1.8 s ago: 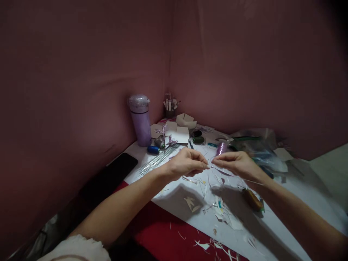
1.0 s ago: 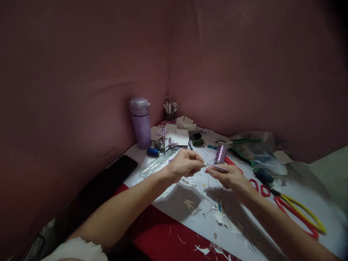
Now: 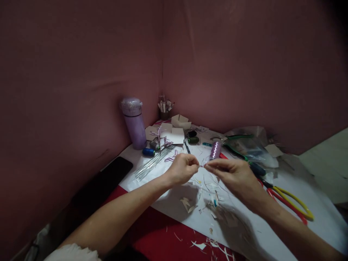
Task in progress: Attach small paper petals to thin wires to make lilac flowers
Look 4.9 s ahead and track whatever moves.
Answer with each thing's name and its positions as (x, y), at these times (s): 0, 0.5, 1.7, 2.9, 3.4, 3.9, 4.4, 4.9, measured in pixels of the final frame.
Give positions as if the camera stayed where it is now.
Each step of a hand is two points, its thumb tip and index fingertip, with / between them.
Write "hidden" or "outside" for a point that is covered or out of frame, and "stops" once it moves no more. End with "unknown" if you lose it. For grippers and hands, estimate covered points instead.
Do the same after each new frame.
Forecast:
thin wire with lilac thread-wrapped petal: (203, 167) (209, 164) (197, 166) (204, 147) (203, 161) (195, 140) (209, 152) (213, 161)
left hand: (199, 168)/(200, 170) (200, 164)/(198, 164) (185, 160)/(186, 167) (194, 152)/(196, 150) (189, 157)/(199, 158) (183, 144)/(187, 142) (197, 157)/(199, 155) (205, 164)/(200, 163)
right hand: (205, 166)/(201, 167) (199, 179)/(195, 181) (205, 181)/(202, 184) (206, 165)/(202, 165) (227, 148)/(223, 148) (214, 179)/(210, 164) (202, 155)/(204, 157) (203, 158)/(205, 160)

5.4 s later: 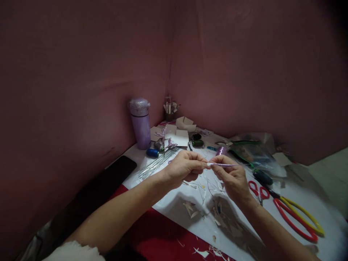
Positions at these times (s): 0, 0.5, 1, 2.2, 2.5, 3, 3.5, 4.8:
thin wire with lilac thread-wrapped petal: (222, 165) (218, 161) (218, 184) (211, 174) (223, 171) (227, 182) (219, 181) (220, 184)
left hand: (212, 166)/(207, 167) (208, 161)/(204, 163) (203, 174)/(209, 177) (201, 170)/(204, 174) (212, 169)/(207, 169) (213, 175)/(212, 176) (206, 174)/(208, 177) (207, 176)/(208, 179)
right hand: (210, 163)/(212, 166) (207, 167)/(207, 168) (213, 168)/(218, 175) (213, 170)/(209, 169) (205, 174)/(204, 176) (212, 168)/(210, 170) stops

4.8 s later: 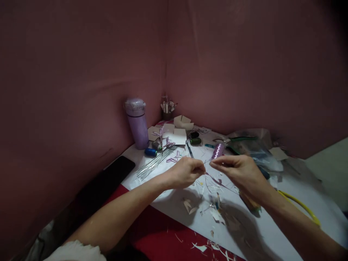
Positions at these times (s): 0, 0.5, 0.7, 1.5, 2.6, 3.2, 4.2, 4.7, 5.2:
thin wire with lilac thread-wrapped petal: (216, 181) (209, 169) (219, 183) (224, 176) (210, 168) (213, 165) (211, 167) (216, 174) (196, 185)
left hand: (203, 173)/(205, 176) (198, 166)/(201, 170) (207, 175)/(208, 177) (210, 171)/(210, 174) (199, 166)/(201, 170) (202, 164)/(201, 168) (198, 166)/(200, 170) (205, 168)/(203, 171) (185, 177)/(189, 182)
right hand: (210, 166)/(208, 166) (203, 175)/(199, 178) (209, 164)/(208, 166) (209, 167)/(209, 171) (199, 176)/(195, 178) (198, 180)/(198, 188) (199, 182)/(197, 188) (205, 172)/(204, 178) (207, 166)/(207, 167)

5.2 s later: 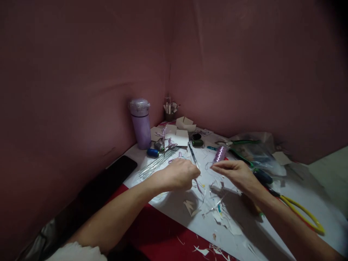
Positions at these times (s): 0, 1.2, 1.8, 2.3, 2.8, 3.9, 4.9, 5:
thin wire with lilac thread-wrapped petal: (198, 187) (202, 195) (204, 193) (223, 167) (218, 157) (222, 187) (218, 163) (216, 166)
spool of shiny lilac thread: (220, 155) (220, 155) (219, 160) (221, 153) (209, 146) (219, 152) stops
left hand: (188, 178)/(192, 183) (192, 180)/(196, 189) (192, 177)/(196, 184) (214, 166)/(215, 168) (210, 159)/(208, 161) (210, 183)/(208, 183) (208, 166)/(204, 169) (204, 164)/(203, 169)
right hand: (210, 169)/(209, 169) (214, 162)/(212, 161) (218, 149)/(217, 145) (209, 166)/(206, 167) (207, 169)/(202, 162) (214, 168)/(213, 174) (213, 180)/(205, 176) (213, 183)/(206, 180)

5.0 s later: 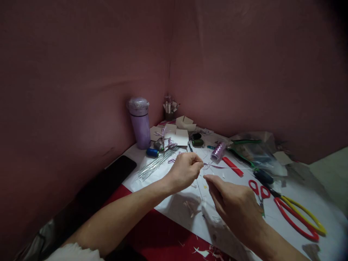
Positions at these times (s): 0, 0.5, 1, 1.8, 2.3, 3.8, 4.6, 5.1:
thin wire with lilac thread-wrapped petal: (216, 167) (225, 176) (212, 173) (213, 174) (228, 168) (230, 170) (237, 187) (240, 185)
left hand: (204, 164)/(203, 170) (214, 171)/(211, 175) (198, 168)/(204, 172) (198, 172)/(204, 171) (219, 169)/(216, 170) (220, 172)/(218, 171) (221, 180)/(223, 182) (222, 182)/(223, 186)
right hand: (213, 184)/(206, 181) (213, 168)/(213, 172) (218, 173)/(215, 175) (216, 176)/(213, 176) (216, 170)/(217, 170) (218, 171)/(211, 161) (221, 181)/(226, 185) (224, 181)/(229, 186)

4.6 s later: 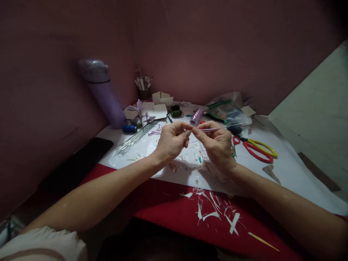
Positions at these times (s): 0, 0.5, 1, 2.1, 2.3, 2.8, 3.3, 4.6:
thin wire with lilac thread-wrapped petal: (207, 130) (209, 128) (210, 125) (208, 126) (209, 126) (203, 122) (197, 122) (188, 123)
left hand: (193, 130)/(194, 131) (194, 131)/(195, 135) (196, 133)/(192, 139) (195, 134)/(193, 140) (198, 133)/(193, 141) (195, 128)/(191, 136) (187, 129)/(187, 137) (177, 128)/(179, 134)
right hand: (192, 128)/(198, 133) (194, 128)/(200, 133) (197, 128)/(201, 130) (196, 129)/(200, 131) (195, 128)/(200, 130) (192, 131)/(194, 132) (188, 134)/(186, 134) (190, 139)/(186, 137)

